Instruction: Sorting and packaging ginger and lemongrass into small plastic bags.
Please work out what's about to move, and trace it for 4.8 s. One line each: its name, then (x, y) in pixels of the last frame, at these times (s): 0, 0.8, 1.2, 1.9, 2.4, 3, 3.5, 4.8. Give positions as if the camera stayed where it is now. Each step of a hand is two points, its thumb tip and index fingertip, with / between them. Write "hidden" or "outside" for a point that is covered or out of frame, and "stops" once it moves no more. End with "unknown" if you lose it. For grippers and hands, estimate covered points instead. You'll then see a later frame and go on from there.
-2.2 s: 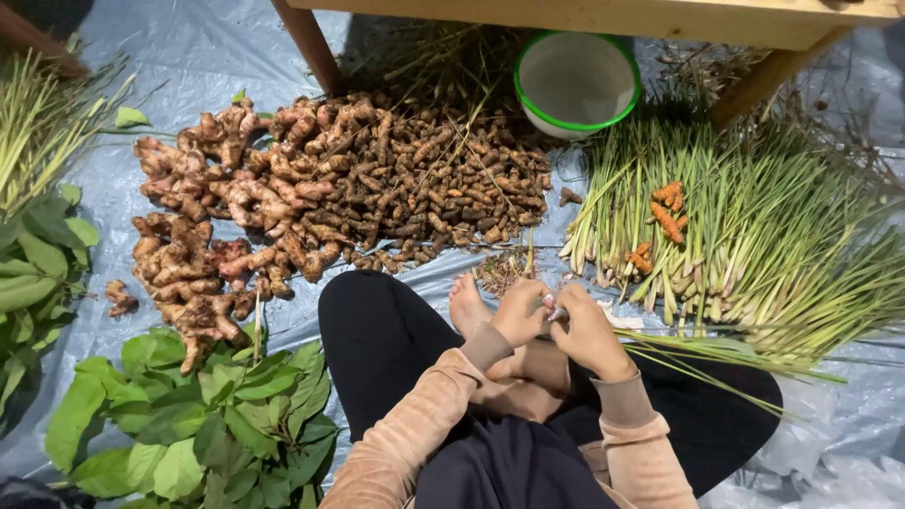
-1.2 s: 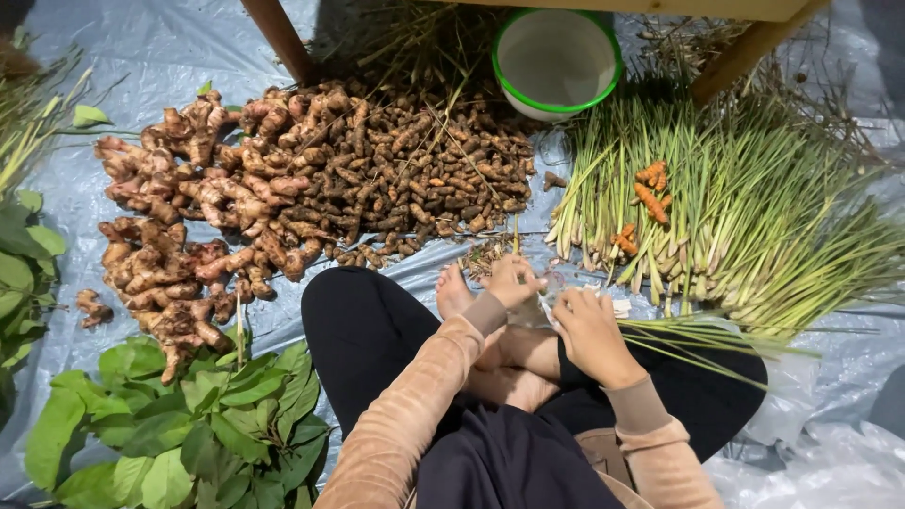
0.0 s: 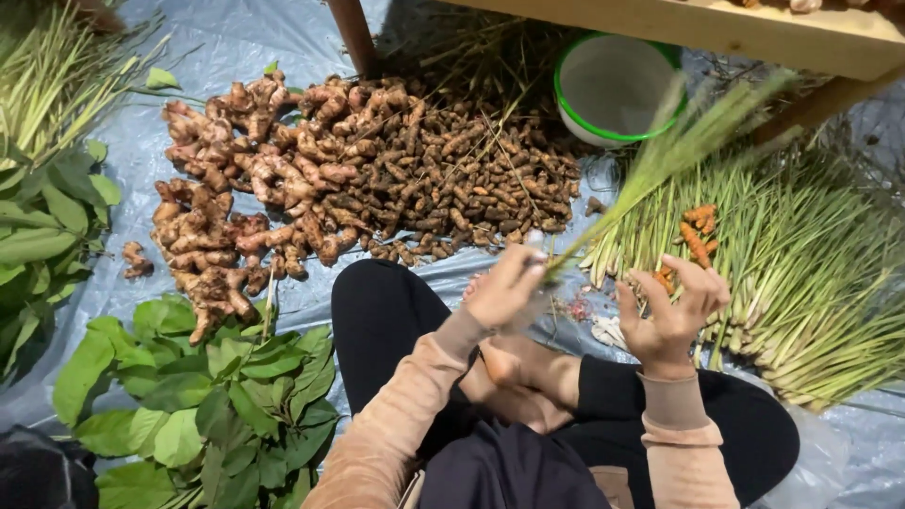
knotted plastic bag of spices with lemongrass stalks: (534, 276) (446, 214) (454, 214) (452, 247) (429, 242) stops
clear plastic bag: hidden hidden hidden hidden (849, 450) (863, 443) (710, 337) (571, 309)
left hand: (544, 268)/(546, 257) (465, 191)/(450, 161) (462, 196)/(463, 173) (459, 259)/(451, 221) (491, 264)/(481, 240) (533, 296)/(536, 283) (580, 345)/(597, 315) (550, 320)/(554, 295)
right hand: (617, 280)/(635, 275) (620, 291)/(621, 289) (614, 295)/(616, 293) (657, 295)/(658, 292) (807, 355)/(831, 352) (897, 482)/(902, 476) (780, 373)/(774, 360) (595, 328)/(584, 309)

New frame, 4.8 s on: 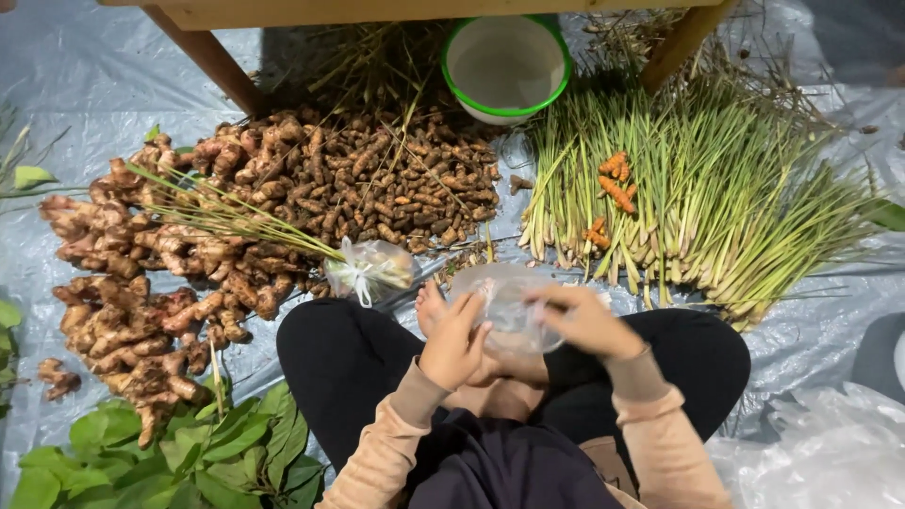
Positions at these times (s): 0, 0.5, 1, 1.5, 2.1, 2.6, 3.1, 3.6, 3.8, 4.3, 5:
clear plastic bag: (506, 307) (534, 299) (524, 293) (521, 293) (518, 295) (517, 295) (518, 297) (518, 297) (520, 296) (523, 302) (531, 291)
small handful of orange turmeric pieces: (597, 233) (589, 235) (593, 228) (586, 231) (586, 225) (587, 225) (598, 223) (593, 226) (593, 226) (606, 217) (508, 294)
left hand: (491, 322)/(488, 296) (512, 317)/(499, 280) (505, 313)/(491, 274) (504, 318)/(494, 289) (507, 320)/(492, 293) (507, 320)/(492, 294) (503, 319)/(489, 294) (505, 320)/(490, 297) (505, 323)/(493, 300) (503, 313)/(492, 287) (496, 289)/(493, 269)
right hand: (535, 316)/(521, 301) (589, 251)/(584, 221) (594, 240)/(587, 223) (579, 240)/(582, 230) (586, 233)/(580, 225) (587, 230)/(584, 223) (592, 231)/(594, 224) (593, 233)/(595, 227) (592, 231)/(592, 226) (600, 207)/(604, 206) (514, 298)/(503, 271)

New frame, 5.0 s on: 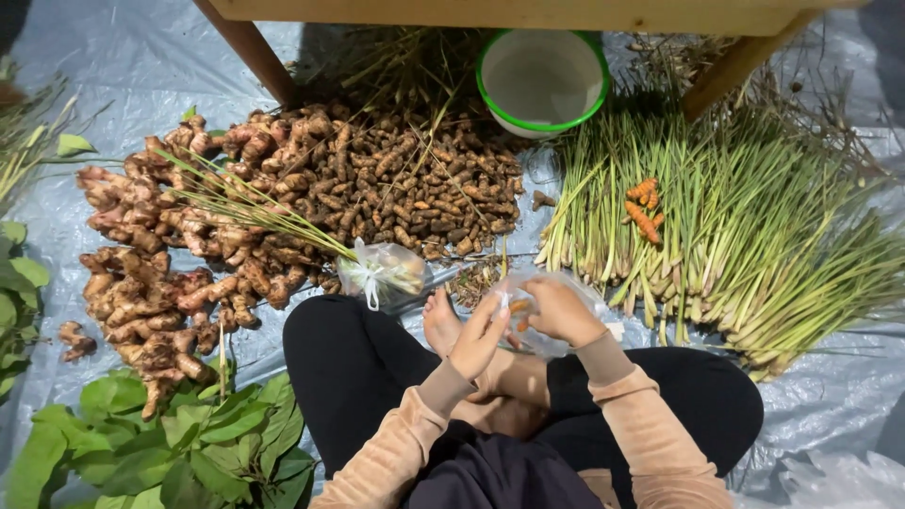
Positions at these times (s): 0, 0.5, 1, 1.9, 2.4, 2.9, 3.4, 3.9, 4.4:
clear plastic bag: (544, 314) (527, 306) (511, 285) (517, 287) (515, 287) (515, 288) (514, 289) (515, 296) (506, 292)
small handful of orange turmeric pieces: (520, 311) (514, 305) (518, 283) (522, 288) (520, 287) (520, 288) (520, 289) (519, 296) (511, 291)
pale yellow ginger piece: hidden hidden hidden hidden outside outside outside (662, 51) (513, 169)
left hand: (508, 307)/(508, 285) (499, 317)/(500, 287) (487, 299)/(474, 307) (490, 291)/(496, 293) (490, 291)/(496, 296) (489, 293)/(496, 296) (489, 296)/(493, 300) (489, 305)/(490, 315) (481, 299)/(487, 298)
right hand: (525, 317)/(518, 287) (530, 330)/(521, 286) (545, 173)/(545, 164) outside outside outside outside (661, 11)/(659, 18) (501, 181)/(511, 155)

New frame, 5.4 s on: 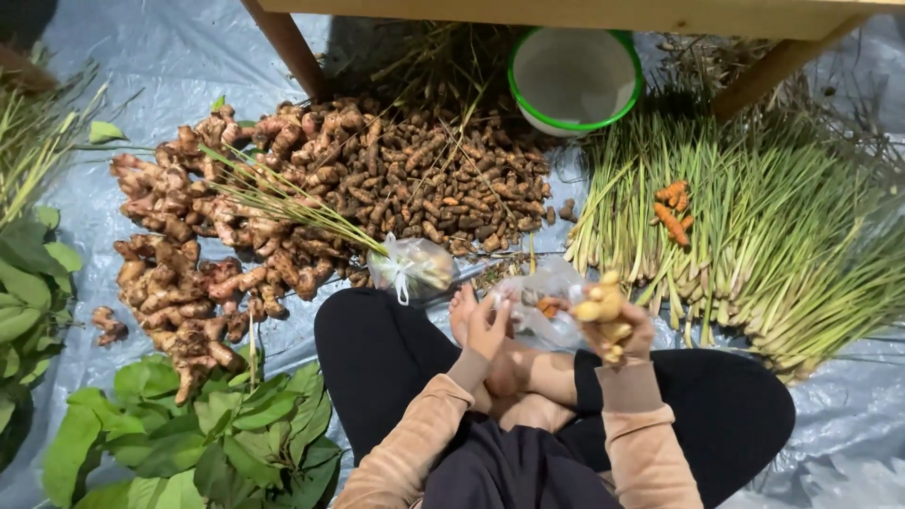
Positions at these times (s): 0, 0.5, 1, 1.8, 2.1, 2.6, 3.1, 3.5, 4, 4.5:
clear plastic bag: (542, 304) (545, 321) (545, 313) (545, 296) (546, 289) (539, 284) (541, 289) (540, 291) (539, 302) (543, 309)
pale yellow ginger piece: (604, 311) (549, 312) (536, 299) (534, 290) hidden hidden hidden hidden hidden hidden
long brown ginger root: hidden hidden hidden outside outside outside outside (837, 40) (573, 277) (546, 302)
left hand: (504, 305)/(502, 293) (524, 326)/(540, 304) (518, 316)/(525, 294) (521, 295)/(506, 280) (523, 291)/(506, 277) (516, 293)/(497, 281) (516, 297)/(497, 284) (519, 295)/(505, 278) (510, 306)/(500, 290) (515, 314)/(510, 291)
right hand: (619, 300)/(587, 284) (551, 303)/(548, 306) (557, 289)/(562, 279) (775, 129)/(770, 116) outside outside outside (844, 84)/(807, 96) (606, 297)/(591, 310) (570, 314)/(576, 328)

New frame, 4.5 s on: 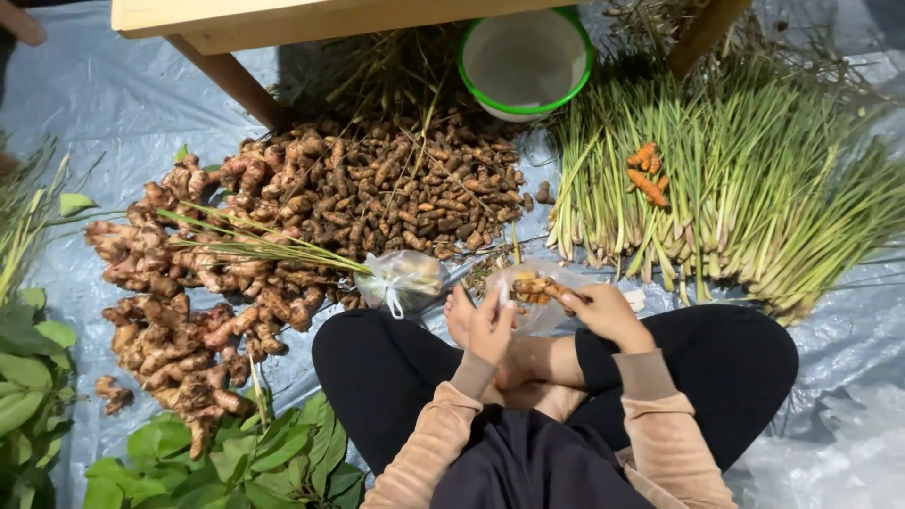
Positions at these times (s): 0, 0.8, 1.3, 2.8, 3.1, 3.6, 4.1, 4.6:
clear plastic bag: (537, 297) (544, 296) (525, 308) (525, 308) (525, 308) (523, 310) (534, 310) (528, 302)
long brown ginger root: (539, 290) (529, 295) (518, 312) (518, 312) (518, 312) (520, 309) (522, 303) (523, 297)
small bunch of green leaves: hidden hidden hidden (394, 295) (539, 339) (585, 310) (525, 306) (527, 318)
left hand: (512, 307)/(503, 285) (513, 322)/(500, 293) (426, 377)/(430, 363) (394, 329)/(394, 321) (502, 343)/(503, 335) (508, 344)/(483, 313) (510, 323)/(507, 300) (519, 332)/(520, 311)
right hand: (564, 297)/(573, 309) (566, 318)/(574, 264) (559, 326)/(545, 303) (511, 369)/(506, 360) (501, 361)/(527, 322) (552, 303)/(560, 297) (541, 311)/(535, 304) (544, 306)/(537, 291)

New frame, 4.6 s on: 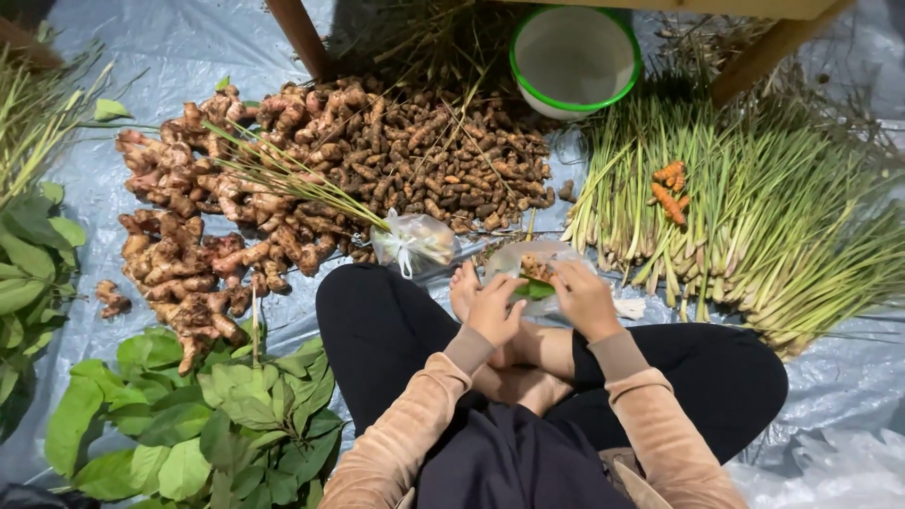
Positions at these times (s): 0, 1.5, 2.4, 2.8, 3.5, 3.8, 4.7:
clear plastic bag: (537, 274) (525, 264) (517, 260) (525, 274) (534, 273) (539, 268) (542, 275)
small bunch of green leaves: (534, 288) (521, 273) (513, 271) (519, 282) (519, 291) (516, 287) (519, 283)
small bundle of lemongrass stalks: hidden outside outside (708, 62) (604, 214) (625, 244) (612, 246)
left hand: (524, 301)/(528, 281) (501, 277)/(500, 277) (494, 271)/(493, 275) (502, 286)/(498, 287) (508, 270)/(503, 257) (511, 266)/(506, 254) (510, 267)/(520, 264)
right hand: (554, 279)/(550, 264) outside outside (699, 70)/(671, 59) (553, 241)/(544, 244) (571, 254)/(559, 252) (568, 268)/(593, 245)

